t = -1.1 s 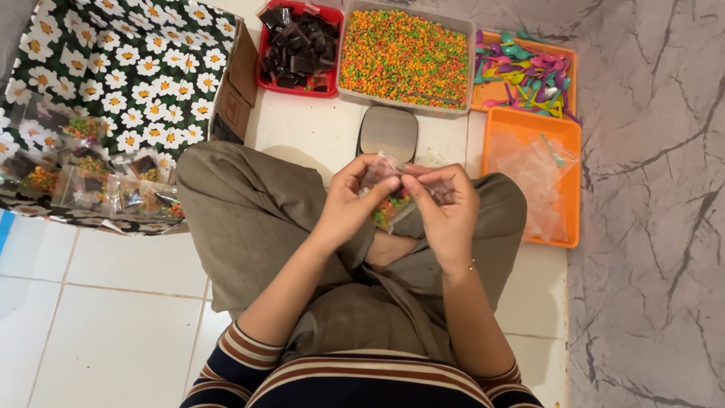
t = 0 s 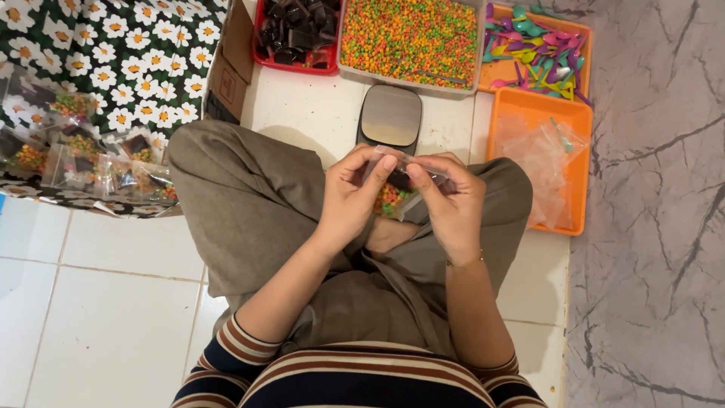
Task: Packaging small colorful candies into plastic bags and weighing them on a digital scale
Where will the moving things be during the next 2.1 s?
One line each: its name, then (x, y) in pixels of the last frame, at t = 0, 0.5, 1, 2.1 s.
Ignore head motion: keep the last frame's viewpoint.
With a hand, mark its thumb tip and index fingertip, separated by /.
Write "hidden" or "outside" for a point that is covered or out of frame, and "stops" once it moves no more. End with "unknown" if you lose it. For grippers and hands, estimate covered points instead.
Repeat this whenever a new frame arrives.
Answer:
small clear bag of colorful candies: (395, 186) (395, 192) (386, 186) (205, 165)
left hand: (397, 160)/(403, 159) (401, 165)/(404, 162) (395, 167)/(397, 159) (187, 135)/(189, 132)
right hand: (409, 166)/(409, 161) (402, 169)/(404, 163) (403, 164)/(402, 161) (303, 164)/(306, 120)

